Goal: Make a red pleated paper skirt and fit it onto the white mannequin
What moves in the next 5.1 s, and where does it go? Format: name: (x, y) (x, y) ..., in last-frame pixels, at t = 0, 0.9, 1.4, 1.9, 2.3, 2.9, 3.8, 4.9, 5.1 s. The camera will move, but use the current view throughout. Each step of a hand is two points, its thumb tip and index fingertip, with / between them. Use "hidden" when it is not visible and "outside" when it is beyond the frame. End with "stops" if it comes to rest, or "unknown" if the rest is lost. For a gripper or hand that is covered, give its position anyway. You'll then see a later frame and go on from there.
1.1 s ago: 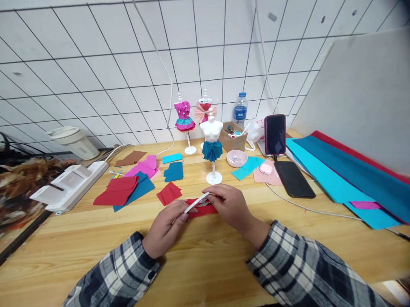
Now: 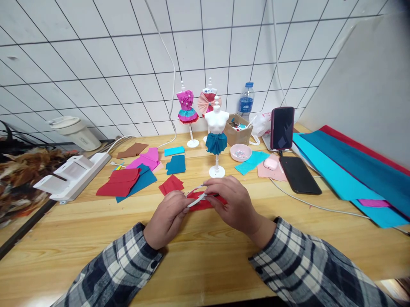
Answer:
thin white tape roll: (197, 200) (192, 208) (188, 219) (188, 218) (189, 219) (188, 217) (189, 190) (159, 180) (159, 180)
white tape strip: hidden hidden hidden hidden hidden hidden (204, 190) (197, 202) (197, 198)
left hand: (188, 207)/(198, 205) (186, 209)/(194, 215) (181, 200)/(181, 216) (184, 198)/(182, 213) (186, 200)/(182, 212) (186, 197)/(181, 210) (188, 202)/(191, 201) (191, 205)/(192, 200) (187, 201)/(187, 203)
right hand: (208, 197)/(204, 196) (209, 207)/(198, 210) (203, 223)/(199, 215) (202, 220)/(201, 217) (199, 225)/(197, 215) (199, 217)/(196, 210) (217, 183)/(218, 186) (206, 199)/(208, 200) (210, 193)/(210, 184)

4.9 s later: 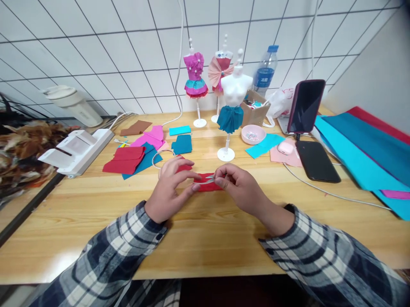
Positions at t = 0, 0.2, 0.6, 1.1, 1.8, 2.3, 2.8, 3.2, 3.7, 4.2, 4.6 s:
white tape strip: (205, 182) (204, 179) (206, 187) (200, 185) (196, 192) (195, 193) (197, 193) (197, 192) (200, 190) stops
left hand: (199, 185)/(199, 180) (195, 181)/(194, 183) (201, 189)/(200, 191) (196, 183)/(199, 184) (193, 191)/(197, 186) (193, 191)/(197, 186) (199, 188)/(197, 185) (197, 188)/(197, 184) (196, 187)/(197, 183) (198, 188)/(202, 187) (198, 189)/(202, 187)
right hand: (215, 180)/(217, 181) (219, 174)/(220, 165) (205, 189)/(204, 190) (208, 181)/(212, 177) (204, 189)/(206, 187) (205, 188)/(206, 188) (206, 188)/(206, 188) (210, 191)/(207, 188) (213, 187)/(214, 184) (214, 189)/(213, 190) (214, 189)/(214, 191)

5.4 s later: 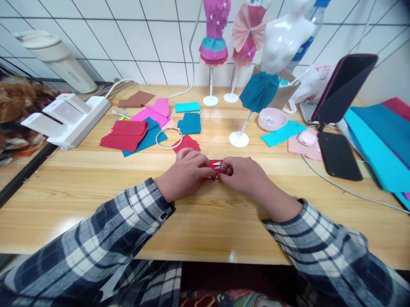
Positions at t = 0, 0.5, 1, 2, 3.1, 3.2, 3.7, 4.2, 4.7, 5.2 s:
thin white tape roll: (168, 138) (168, 138) (168, 138) (167, 131) (216, 152) (215, 153) (214, 154) (215, 155) (211, 155) (209, 156)
left hand: (211, 175)/(215, 176) (211, 175)/(215, 177) (203, 172)/(215, 177) (165, 142)/(163, 143) (210, 173)/(220, 165) (209, 173)/(219, 166) (206, 173)/(218, 168) (207, 173)/(219, 167) (208, 171)/(214, 164) (204, 167)/(206, 163)
right hand: (223, 174)/(223, 176) (227, 172)/(231, 170) (235, 172)/(223, 172) (241, 162)/(228, 158) (225, 168)/(227, 152) (225, 169)/(226, 152) (226, 170)/(233, 171) (227, 169)/(233, 166) (229, 163)/(225, 154) (230, 162)/(229, 162)

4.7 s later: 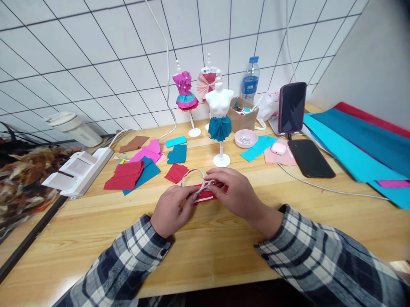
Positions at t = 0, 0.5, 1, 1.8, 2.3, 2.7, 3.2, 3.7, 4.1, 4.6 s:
thin white tape roll: (193, 182) (193, 183) (189, 181) (164, 176) stops
white tape strip: hidden (203, 186) (196, 190) (223, 192) (220, 193) stops
left hand: (195, 196)/(200, 188) (192, 192)/(194, 189) (187, 189)/(189, 187) (206, 192)/(210, 191) (208, 198)/(211, 198) stops
right hand: (210, 185)/(205, 179) (213, 184)/(211, 184) (211, 191)/(201, 194) (226, 186)/(230, 191) (225, 187)/(227, 193) (224, 187)/(225, 193) (224, 188)/(225, 193) (229, 189)/(229, 194) stops

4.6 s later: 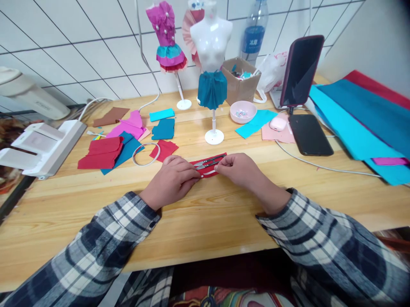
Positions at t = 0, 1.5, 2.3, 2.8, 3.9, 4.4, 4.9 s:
thin white tape roll: (146, 153) (146, 153) (146, 153) (146, 153) (146, 153) (141, 153) (140, 136)
left hand: (198, 179)/(201, 178) (196, 179)/(208, 175) (197, 182)/(208, 178) (199, 183)/(210, 176) (196, 181)/(207, 176) (152, 161)/(150, 154) (135, 154)/(139, 153)
right hand: (217, 168)/(220, 173) (220, 170)/(222, 174) (221, 169)/(222, 174) (221, 169)/(222, 172) (225, 167)/(231, 160) (233, 146)/(236, 145) (224, 145)/(220, 134)

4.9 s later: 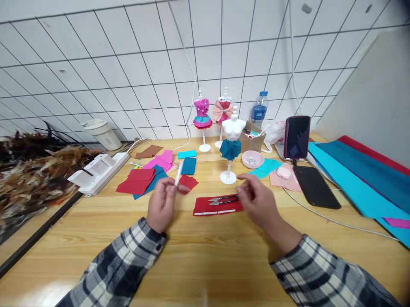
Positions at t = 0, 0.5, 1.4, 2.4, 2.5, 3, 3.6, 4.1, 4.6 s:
thin white tape roll: (179, 173) (220, 205) (204, 198) (208, 200) (207, 202) (189, 190) (173, 179) stops
short white tape piece: hidden hidden hidden hidden hidden (241, 199) (237, 206) (238, 209) (238, 211)
left hand: (174, 187)/(174, 185) (214, 220)/(218, 218) (210, 215)/(216, 213) (211, 209)/(213, 208) (205, 202)/(207, 204) (191, 191)/(187, 178) (231, 215)/(238, 214) (229, 218)/(235, 214) (229, 219)/(236, 214)
right hand: (239, 186)/(236, 177) (229, 194)/(220, 190) (216, 213)/(217, 211) (225, 206)/(215, 204) (228, 206)/(217, 205) (244, 199)/(242, 202) (240, 204)/(240, 205) (243, 207)/(243, 212) (244, 209)/(243, 213)

